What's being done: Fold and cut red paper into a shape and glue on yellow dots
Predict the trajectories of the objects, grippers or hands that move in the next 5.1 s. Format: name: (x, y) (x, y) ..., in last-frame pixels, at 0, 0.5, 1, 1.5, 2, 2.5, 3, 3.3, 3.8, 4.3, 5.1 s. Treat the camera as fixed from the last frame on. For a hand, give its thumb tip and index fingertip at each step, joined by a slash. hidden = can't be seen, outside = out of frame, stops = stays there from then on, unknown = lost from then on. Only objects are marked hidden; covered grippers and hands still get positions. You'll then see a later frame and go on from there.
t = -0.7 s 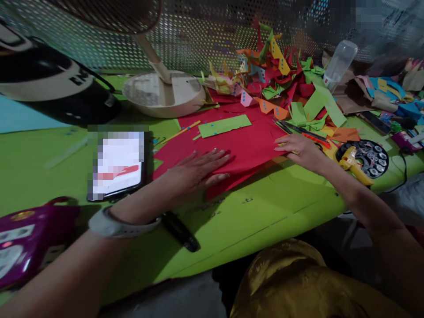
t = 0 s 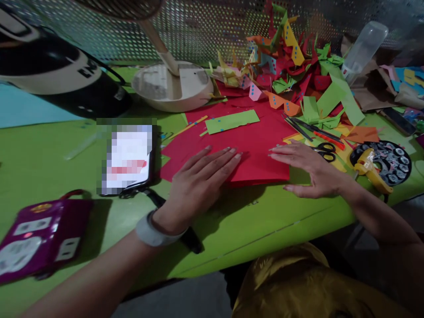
red paper sheet: (246, 157) (244, 167) stops
left hand: (220, 175)/(248, 155) (253, 203)/(258, 197) (253, 190)/(247, 197) (253, 185)/(242, 191) (253, 199)/(259, 175) (256, 206)/(260, 177) (258, 208)/(263, 175) (258, 211)/(263, 176) (258, 211)/(262, 174) (261, 220)/(268, 179) (264, 245)/(274, 188)
right hand: (287, 185)/(267, 161) (285, 187)/(287, 190) (279, 170)/(277, 161) (275, 215)/(266, 179) (274, 213)/(265, 180) (273, 212)/(265, 181) (273, 211)/(265, 181) (273, 210)/(265, 181) (273, 209)/(265, 181) (272, 207)/(266, 183) (289, 209)/(280, 171)

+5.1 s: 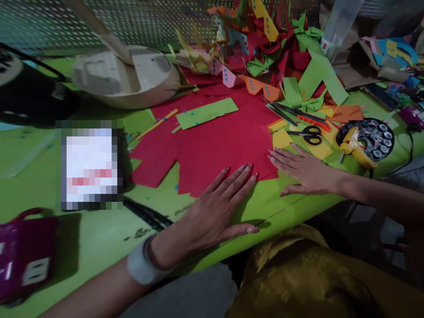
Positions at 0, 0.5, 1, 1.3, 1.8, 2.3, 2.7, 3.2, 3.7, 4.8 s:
red paper sheet: (227, 157) (229, 157) (230, 158) (230, 159) (230, 157) (218, 119) (213, 117) (214, 121) (231, 152) (234, 170)
left hand: (257, 233)/(260, 177) (254, 232)/(259, 178) (228, 249)/(234, 194) (220, 252)/(228, 196) (222, 240)/(227, 189) (240, 190)/(244, 197) (231, 139)/(234, 147) (229, 140)/(232, 150) unknown
right hand: (280, 195)/(267, 160) (285, 190)/(274, 155) (286, 190)/(275, 155) (279, 171)/(275, 150) (273, 163)/(275, 152) (275, 135)/(284, 137) (272, 136)/(277, 134) (270, 166)/(269, 159) (279, 136)/(270, 133) (261, 173)/(253, 147)

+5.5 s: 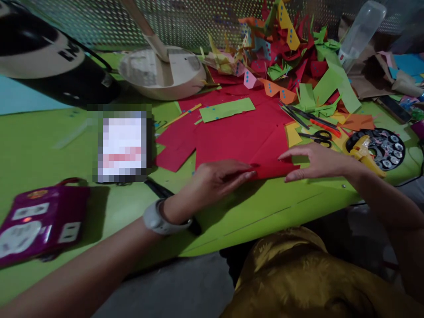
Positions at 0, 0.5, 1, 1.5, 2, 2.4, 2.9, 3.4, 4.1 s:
left hand: (252, 175)/(256, 172) (253, 157)/(250, 159) (256, 156)/(250, 155) (268, 206)/(276, 168) stops
right hand: (283, 177)/(279, 163) (276, 154)/(282, 155) (277, 153)/(280, 152) (276, 152)/(279, 151) (281, 150)/(284, 151) (278, 148)/(283, 149) (280, 152)/(284, 152) (281, 152)/(285, 152) (283, 148)/(287, 151)

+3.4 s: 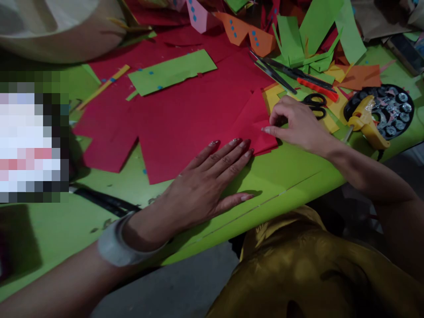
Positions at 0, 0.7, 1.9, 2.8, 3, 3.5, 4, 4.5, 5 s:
left hand: (250, 196)/(256, 151) (250, 195)/(257, 152) (251, 194)/(256, 151) (250, 194)/(258, 152) (250, 194)/(258, 153) (250, 196)/(259, 154) (250, 195)/(259, 155) (251, 195)/(258, 155) (234, 204)/(245, 157)
right hand: (264, 128)/(270, 127) (265, 123)/(272, 126) (268, 126)/(274, 128) (272, 123)/(264, 117) (280, 119)/(261, 117) (279, 124)/(260, 115) (280, 119)/(260, 107) (262, 189)/(255, 146) (274, 185)/(265, 142)

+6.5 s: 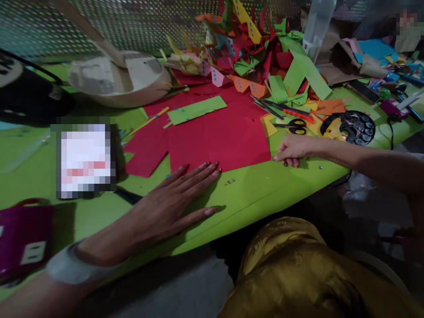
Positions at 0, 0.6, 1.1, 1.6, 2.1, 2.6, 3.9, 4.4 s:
red paper sheet: (219, 145) (219, 144) (220, 144) (219, 149) (222, 146) (227, 138) (210, 145) (211, 142)
black utility knife: (288, 108) (288, 108) (288, 108) (288, 108) (282, 110) (286, 108) (268, 133) (270, 138)
left hand: (213, 211)/(221, 172) (248, 165)/(229, 181) (247, 167)/(223, 183) (209, 173)/(180, 191) (241, 163)/(229, 152) (224, 152)/(213, 138) (243, 180)/(238, 144) (242, 182)/(239, 147)
right hand: (273, 162)/(285, 164) (257, 164)/(270, 161) (257, 165)/(270, 161) (256, 163)/(271, 161) (284, 113)/(285, 114) (288, 115)/(288, 109) (274, 135)/(268, 131) (275, 142)/(269, 138)

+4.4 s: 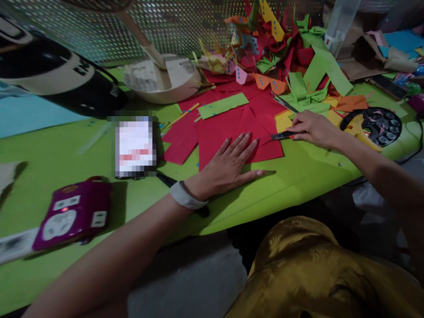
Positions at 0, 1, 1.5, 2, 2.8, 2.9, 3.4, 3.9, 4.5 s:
black utility knife: (288, 134) (282, 138) (278, 141) (270, 144) (264, 148) (262, 150) (255, 153) (252, 157) (267, 130)
left hand: (261, 174)/(259, 141) (238, 144)/(248, 136) (237, 145)/(249, 137) (237, 144)/(249, 137) (239, 144)/(249, 137) (239, 144)/(250, 137) (240, 145)/(250, 137) (239, 145)/(251, 136) (238, 145)/(247, 130)
right hand: (292, 137)/(287, 134) (289, 142)/(283, 137) (285, 143)/(279, 141) (279, 146)/(273, 141) (270, 151)/(264, 146) (269, 152)/(263, 147) (265, 156)/(258, 151) (257, 160)/(252, 156) (277, 138)/(270, 132)

